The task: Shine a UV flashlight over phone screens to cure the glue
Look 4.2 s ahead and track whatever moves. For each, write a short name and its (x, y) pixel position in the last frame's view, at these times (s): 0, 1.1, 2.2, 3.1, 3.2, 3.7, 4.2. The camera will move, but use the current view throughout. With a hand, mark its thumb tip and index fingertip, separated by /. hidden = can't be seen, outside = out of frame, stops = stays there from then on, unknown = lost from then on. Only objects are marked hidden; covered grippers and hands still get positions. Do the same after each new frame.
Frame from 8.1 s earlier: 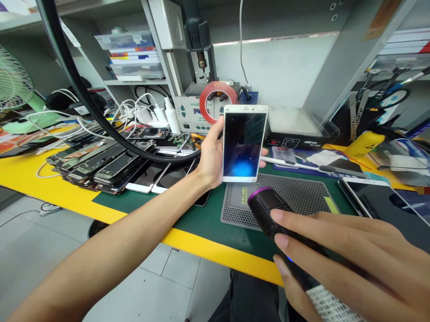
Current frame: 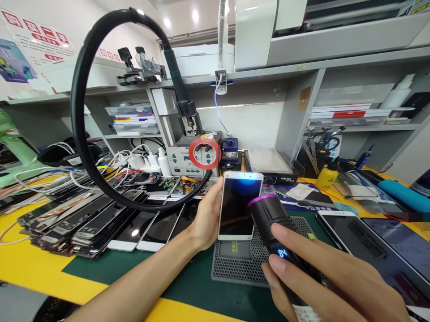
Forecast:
black UV flashlight with purple rim: (288, 261) (292, 258) outside outside outside outside outside
white smartphone with gold edge: (239, 206) (241, 207) (232, 199) (179, 195) (155, 212) (179, 236) (187, 236)
left hand: (224, 177)/(245, 176) (226, 179)/(246, 176) (214, 172)/(250, 189) (185, 177)/(201, 182) (175, 193)/(183, 199) (202, 218)/(193, 224) (200, 219)/(184, 216)
right hand: (288, 268)/(270, 264) (285, 264)/(279, 258) outside (287, 281)/(297, 283) (288, 288)/(294, 292) (289, 318)/(285, 316) outside

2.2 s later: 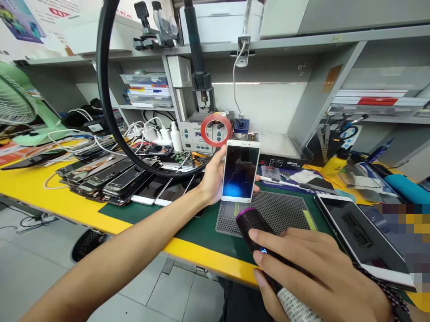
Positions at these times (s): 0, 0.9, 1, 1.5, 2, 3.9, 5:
black UV flashlight with purple rim: (275, 273) (319, 265) (318, 271) (298, 281) (301, 277) hidden outside
white smartphone with gold edge: (240, 171) (195, 160) (173, 172) (190, 197) (196, 198) (194, 191) (194, 191)
white smartphone with black screen: (359, 234) (359, 234) (359, 234) (359, 234) (359, 234) hidden (324, 215)
left hand: (225, 145)/(257, 165) (201, 146)/(214, 152) (190, 159)/(196, 167) (210, 186)/(201, 191) (208, 187)/(194, 184) unknown
right hand: (266, 260)/(259, 260) (280, 229)/(289, 226) (280, 233)/(286, 231) (277, 251)/(275, 246) (278, 254)/(275, 249) unknown

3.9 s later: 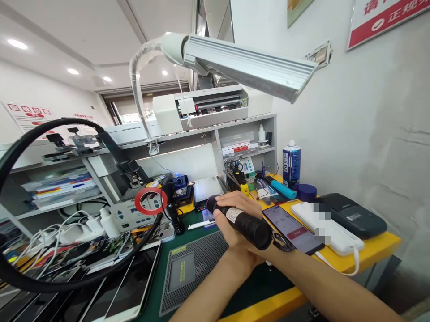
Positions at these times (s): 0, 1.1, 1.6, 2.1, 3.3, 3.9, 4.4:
black UV flashlight with purple rim: hidden (246, 205) (234, 220) (223, 235) hidden hidden (207, 255)
white smartphone with black screen: hidden (245, 234) (202, 227) (192, 226) hidden (188, 231) (186, 229)

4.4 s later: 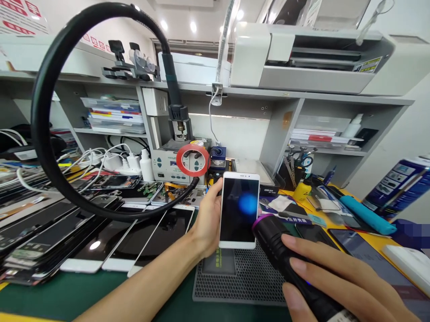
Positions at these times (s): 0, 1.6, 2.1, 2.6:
black UV flashlight with purple rim: (306, 279) (276, 320) (276, 305) (277, 291)
left hand: (225, 177)/(251, 181) (225, 176)/(262, 199) (226, 177)/(263, 200) (228, 177)/(263, 195)
right hand: (293, 270)/(291, 264) outside unknown

